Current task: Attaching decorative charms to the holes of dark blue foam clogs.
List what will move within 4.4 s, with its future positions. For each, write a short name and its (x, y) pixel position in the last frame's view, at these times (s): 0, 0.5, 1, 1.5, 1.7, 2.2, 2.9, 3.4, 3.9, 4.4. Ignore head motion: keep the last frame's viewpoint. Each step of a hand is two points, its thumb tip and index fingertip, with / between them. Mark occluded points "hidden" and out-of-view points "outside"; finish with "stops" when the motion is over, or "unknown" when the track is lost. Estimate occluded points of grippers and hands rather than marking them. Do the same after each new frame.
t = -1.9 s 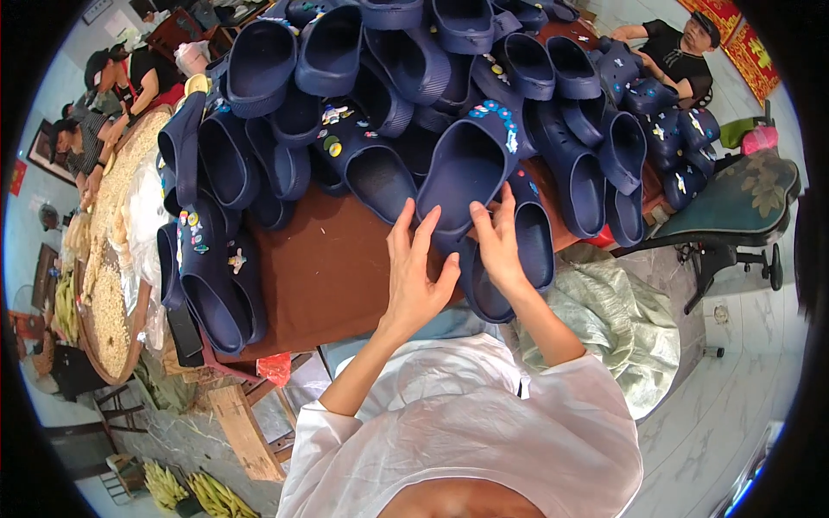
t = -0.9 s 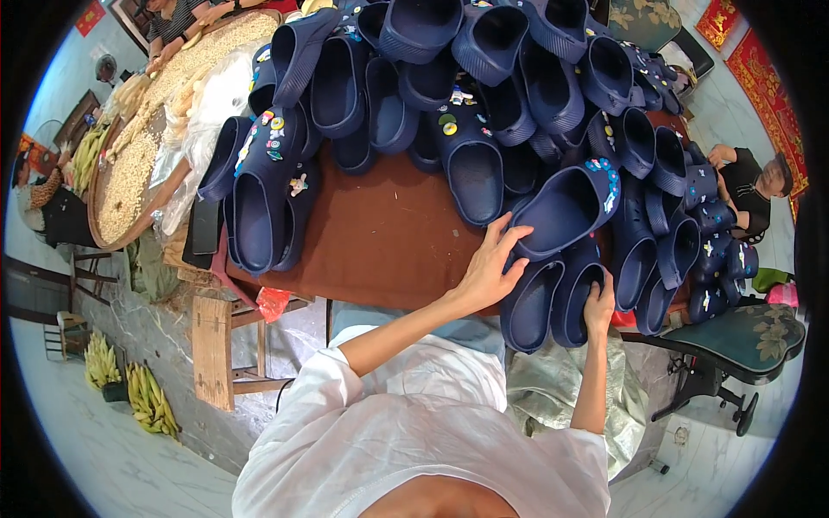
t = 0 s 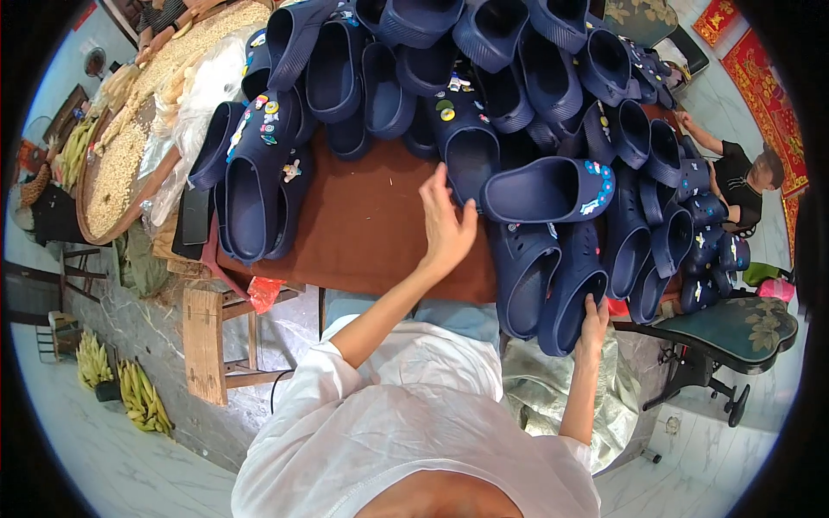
navy clog (space design): (465, 142) (463, 145) (441, 169) (393, 220) (390, 224) (387, 229) stops
white astronaut charm: (460, 83) (460, 83) (448, 105) (405, 155) (401, 159) (399, 162) (403, 163) (412, 169) (430, 168) hidden
green round charm: (444, 106) (444, 106) (424, 120) (378, 175) (376, 179) (378, 180) hidden hidden hidden hidden
yellow round charm: (447, 114) (447, 114) (422, 129) (374, 185) (373, 189) hidden hidden hidden hidden hidden
left hand: (470, 203)/(443, 166) (448, 178)/(434, 155) (415, 195)/(410, 169) (363, 257)/(363, 230) (356, 262)/(356, 237) (393, 191)/(375, 166) (389, 181)/(381, 165) (394, 182)/(378, 166) (392, 181)/(382, 175) (389, 178)/(383, 177)
right hand: (591, 293)/(595, 283) (598, 278)/(613, 259) (518, 227)/(545, 195) (519, 218)/(533, 196) (467, 208)/(466, 191) (401, 183)/(410, 157) (396, 173)/(411, 167) (400, 168)/(413, 172) (412, 178)/(432, 173) (424, 184)/(430, 173)

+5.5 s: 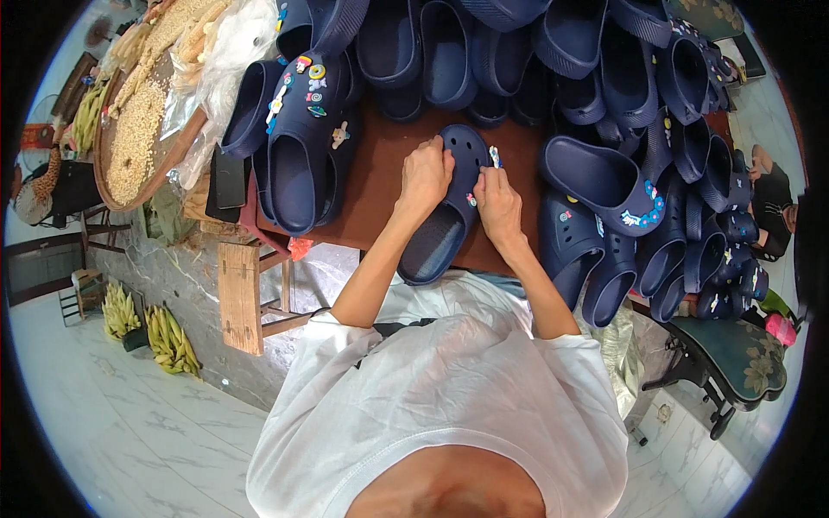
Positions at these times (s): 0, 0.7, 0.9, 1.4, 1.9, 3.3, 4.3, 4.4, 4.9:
navy clog (space design): (446, 207) (446, 208) (445, 206) (444, 207) (443, 205) (443, 204) (445, 202) (442, 205) (478, 205)
green round charm: hidden hidden (438, 161) hidden hidden hidden (529, 153) stops
left hand: (448, 152)/(438, 140) (452, 156)/(445, 144) (457, 169)/(444, 145) (440, 155)/(444, 147) (428, 147)/(435, 139) (432, 146)/(433, 147) (442, 190)/(437, 165) (436, 211)/(427, 178) (450, 214)/(451, 186)
right hand: (478, 178)/(483, 172) (503, 170)/(500, 172) (502, 163)/(501, 164) (460, 197)/(470, 185) (482, 190)/(482, 190) (470, 197)/(471, 184) (458, 231)/(477, 198) (463, 229)/(473, 195) (526, 234)/(531, 196)

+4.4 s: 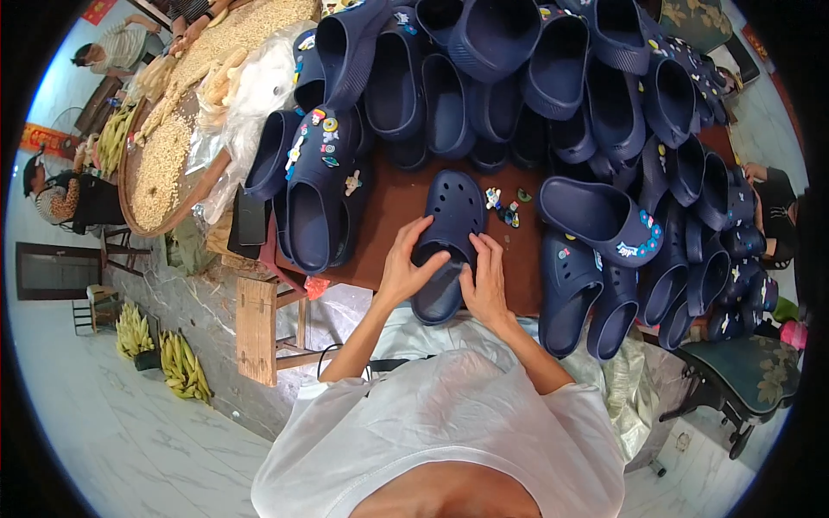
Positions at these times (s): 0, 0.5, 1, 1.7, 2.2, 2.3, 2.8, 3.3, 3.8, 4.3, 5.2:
navy clog (blue flower design): (601, 219) (601, 219) (601, 219) (576, 222) (556, 232) (552, 233) (507, 241) (438, 251) (440, 249) (432, 254) (427, 252)
navy clog (space design): (447, 246) (478, 245) (649, 258) (700, 210) (693, 173) stops
blue flower charm: hidden hidden hidden hidden (581, 195) (577, 196) (529, 204) (464, 221) (462, 223) hidden hidden
blue Alice lettering charm: (628, 250) (628, 250) (618, 244) (604, 235) (588, 236) (583, 239) (534, 251) (468, 265) (464, 265) stops
left hand: (441, 252)/(432, 221) (450, 253)/(450, 228) (557, 237)/(568, 220) (563, 252)/(564, 238) (551, 263)/(547, 246) (546, 267)/(543, 250) (498, 278)/(495, 266) (428, 289)/(430, 277) (448, 243)/(445, 224) (477, 240)/(467, 211) (466, 209)/(462, 208)
right hand: (466, 268)/(475, 236) (525, 271)/(526, 235) (663, 297)/(682, 273) (718, 244)/(731, 222) (714, 180)/(727, 173) (709, 177)/(724, 174) (685, 206)/(694, 198) (483, 236)/(481, 217) (474, 234)/(475, 209) (474, 231)/(475, 215) (479, 221)/(481, 219)

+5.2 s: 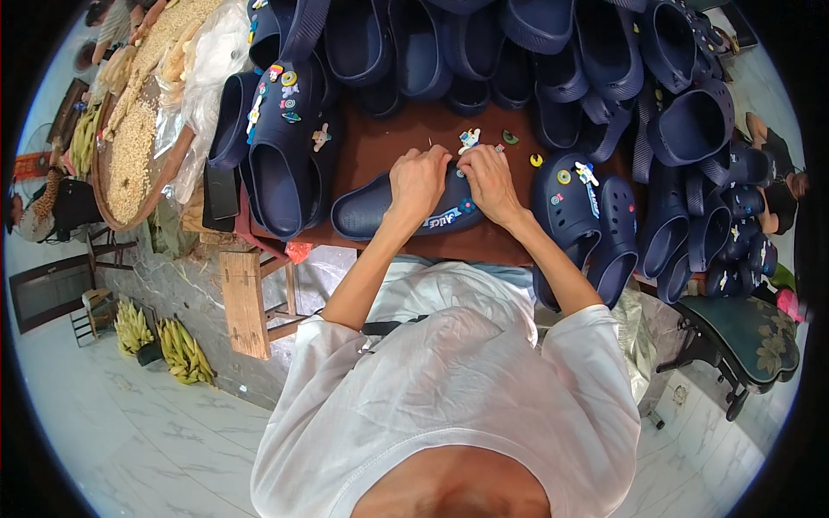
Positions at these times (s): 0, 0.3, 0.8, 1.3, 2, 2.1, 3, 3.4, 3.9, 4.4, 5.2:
left hand: (448, 156)/(442, 155) (449, 151)/(439, 153) (460, 157)/(446, 145) (447, 153)/(441, 153) (449, 156)/(447, 149) (450, 156)/(448, 149) (473, 210)/(468, 178) (476, 217)/(483, 190) (479, 209)/(481, 188) (482, 207)/(481, 190) (461, 144)/(461, 140)
right hand: (462, 168)/(464, 166) (466, 168)/(467, 165) (477, 153)/(481, 144) (468, 172)/(479, 169) (465, 187)/(475, 158) (467, 186)/(475, 158) (480, 162)/(482, 155) (503, 140)/(498, 147) (487, 172)/(488, 160) (489, 174)/(489, 159) (457, 219)/(465, 197)

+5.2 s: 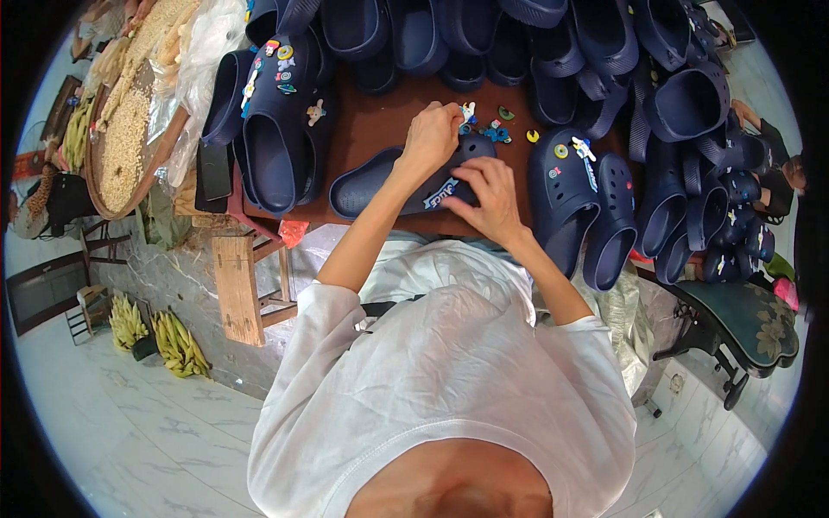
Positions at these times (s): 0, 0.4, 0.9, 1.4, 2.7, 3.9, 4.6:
navy clog (blue flower design): (414, 179) (416, 179) (412, 171) (417, 172) (410, 170) (580, 218) (629, 204)
blue Alice lettering charm: (440, 194) (439, 197) (439, 195) (439, 182) (480, 137) stops
left hand: (458, 119)/(458, 115) (432, 138)/(428, 127) (423, 182)/(427, 177) (427, 178)/(431, 172) (399, 177)/(403, 163) (575, 231)/(590, 210) (554, 222)/(566, 180)
right hand: (454, 193)/(462, 170) (442, 210)/(451, 188) (436, 205)/(449, 190) (446, 191)/(453, 187) (494, 134)/(504, 112) (597, 256)/(618, 228) (654, 213)/(659, 201)

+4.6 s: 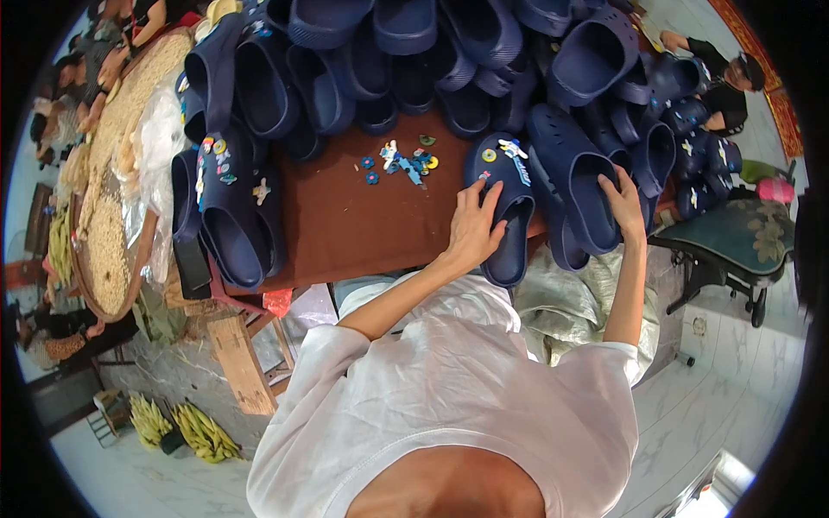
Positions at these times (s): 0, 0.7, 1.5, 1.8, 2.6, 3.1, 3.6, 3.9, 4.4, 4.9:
navy clog (astronaut and Alice design): (503, 205) (388, 215) (361, 225) (367, 225) (370, 230) (370, 232) (370, 232) (369, 232) (371, 233) (370, 241)
white astronaut charm: (512, 149) (393, 147) (366, 164) (370, 163) (376, 164) (410, 155) stops
blue Alice lettering charm: (522, 171) (391, 178) (371, 186) (375, 186) (381, 197) (377, 190) (380, 191) (386, 174) (412, 176) (412, 176)
yellow ring charm: (488, 155) (367, 161) (343, 177) (346, 176) (347, 179) (348, 181) hidden hidden hidden hidden
left hand: (502, 224)/(498, 181) (364, 234)/(363, 202) (355, 241)/(351, 213) (349, 198)/(343, 178) (353, 178)/(349, 169) (355, 176)/(338, 169) (350, 176)/(342, 169) (347, 175)/(344, 168) (337, 177)/(338, 173) (396, 155)/(396, 147)
right hand: (600, 177)/(602, 164) (495, 174)/(483, 162) (405, 169)/(399, 156) (385, 164)/(383, 147) (364, 168)/(377, 157) (399, 155)/(408, 148) (372, 189)/(391, 182) (387, 180)/(393, 173) (417, 164)/(422, 150) (403, 216)/(401, 200)

